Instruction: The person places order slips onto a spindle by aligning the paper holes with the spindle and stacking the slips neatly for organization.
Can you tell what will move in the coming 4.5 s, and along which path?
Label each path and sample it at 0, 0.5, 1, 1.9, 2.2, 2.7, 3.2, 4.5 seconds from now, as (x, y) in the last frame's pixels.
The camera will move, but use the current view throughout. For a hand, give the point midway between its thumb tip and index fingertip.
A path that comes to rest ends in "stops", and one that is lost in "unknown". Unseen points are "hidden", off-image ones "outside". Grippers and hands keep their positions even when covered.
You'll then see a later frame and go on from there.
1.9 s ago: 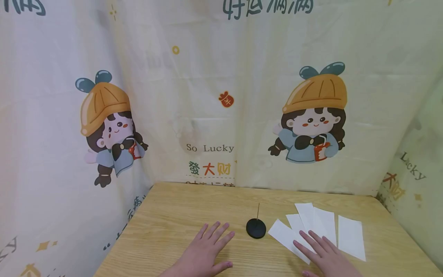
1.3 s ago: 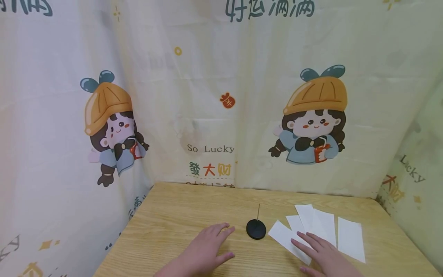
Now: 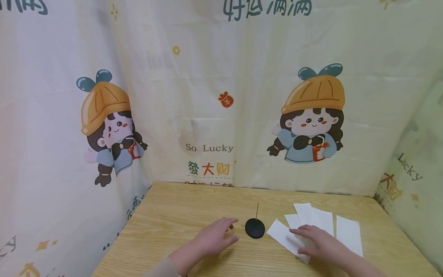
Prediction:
left hand: (238, 233) (241, 230) (244, 230) (247, 230) (249, 229) stops
right hand: (295, 245) (291, 239) (287, 232) (280, 226) (279, 226) (279, 228) (281, 229) (283, 226)

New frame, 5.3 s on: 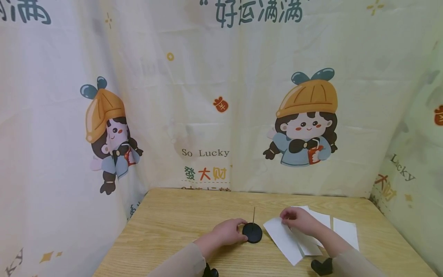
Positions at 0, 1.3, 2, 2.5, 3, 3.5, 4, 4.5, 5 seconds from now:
white paper order slip: (284, 240) (279, 225) (278, 221) (274, 223) (271, 223) stops
left hand: (248, 235) (248, 235) (248, 235) (247, 234) (246, 228) (248, 214) (249, 212) (255, 210) (257, 210)
right hand: (281, 223) (283, 210) (282, 205) (279, 206) (276, 206) stops

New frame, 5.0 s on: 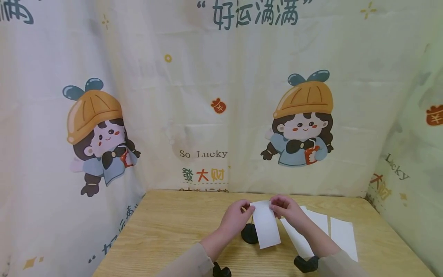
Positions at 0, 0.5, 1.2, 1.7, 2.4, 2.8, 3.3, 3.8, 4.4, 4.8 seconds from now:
right hand: (270, 206) (271, 207) (270, 208) (270, 211) (270, 213) (269, 213) (269, 214) (269, 215) stops

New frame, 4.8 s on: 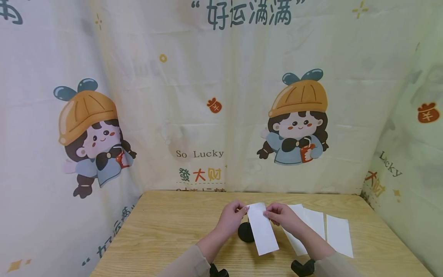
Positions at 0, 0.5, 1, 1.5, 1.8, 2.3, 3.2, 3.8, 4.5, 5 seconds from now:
white paper order slip: (262, 229) (262, 232) (261, 235) (262, 237) (262, 240) (262, 243) stops
left hand: (248, 212) (248, 214) (249, 216) (248, 220) (247, 223) (247, 227) (246, 233) (245, 230) (243, 234) (243, 234)
right hand: (265, 216) (265, 219) (266, 224) (266, 226) (265, 230) (265, 234) (265, 236) (266, 234) (285, 228) (294, 224)

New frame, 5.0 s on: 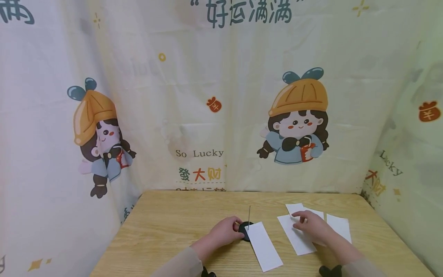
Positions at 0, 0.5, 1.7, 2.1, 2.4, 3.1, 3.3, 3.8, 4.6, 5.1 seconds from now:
white paper order slip: (317, 215) (317, 215) (317, 215) (314, 224) (315, 223) (315, 223) (314, 223) (311, 221) (301, 220) (287, 225)
right hand: (294, 224) (308, 220) (320, 217) (320, 215) (322, 214) (323, 212) (322, 211) (316, 206) (303, 203) (285, 205)

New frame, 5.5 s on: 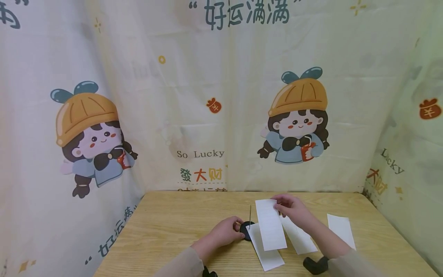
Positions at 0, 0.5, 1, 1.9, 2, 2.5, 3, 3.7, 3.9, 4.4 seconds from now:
white paper order slip: (271, 225) (268, 225) (268, 225) (266, 222) (265, 222) (264, 222) (263, 222) stops
left hand: (245, 234) (245, 232) (244, 225) (250, 205) stops

